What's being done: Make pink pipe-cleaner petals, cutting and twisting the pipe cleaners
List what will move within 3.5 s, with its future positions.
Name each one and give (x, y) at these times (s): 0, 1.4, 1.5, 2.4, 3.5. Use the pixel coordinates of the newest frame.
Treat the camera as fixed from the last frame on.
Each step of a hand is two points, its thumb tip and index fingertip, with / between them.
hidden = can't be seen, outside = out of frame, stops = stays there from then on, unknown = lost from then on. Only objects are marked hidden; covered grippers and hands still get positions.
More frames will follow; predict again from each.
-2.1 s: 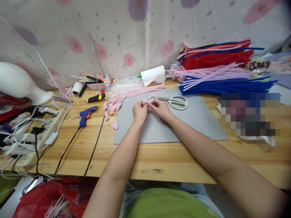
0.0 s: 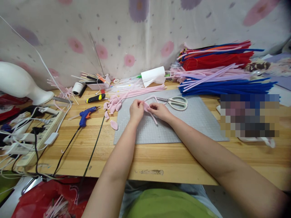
left hand: (143, 102)/(143, 104) (148, 103)/(148, 102) (147, 103)/(147, 102) (149, 104)/(150, 102) (147, 102)/(147, 102)

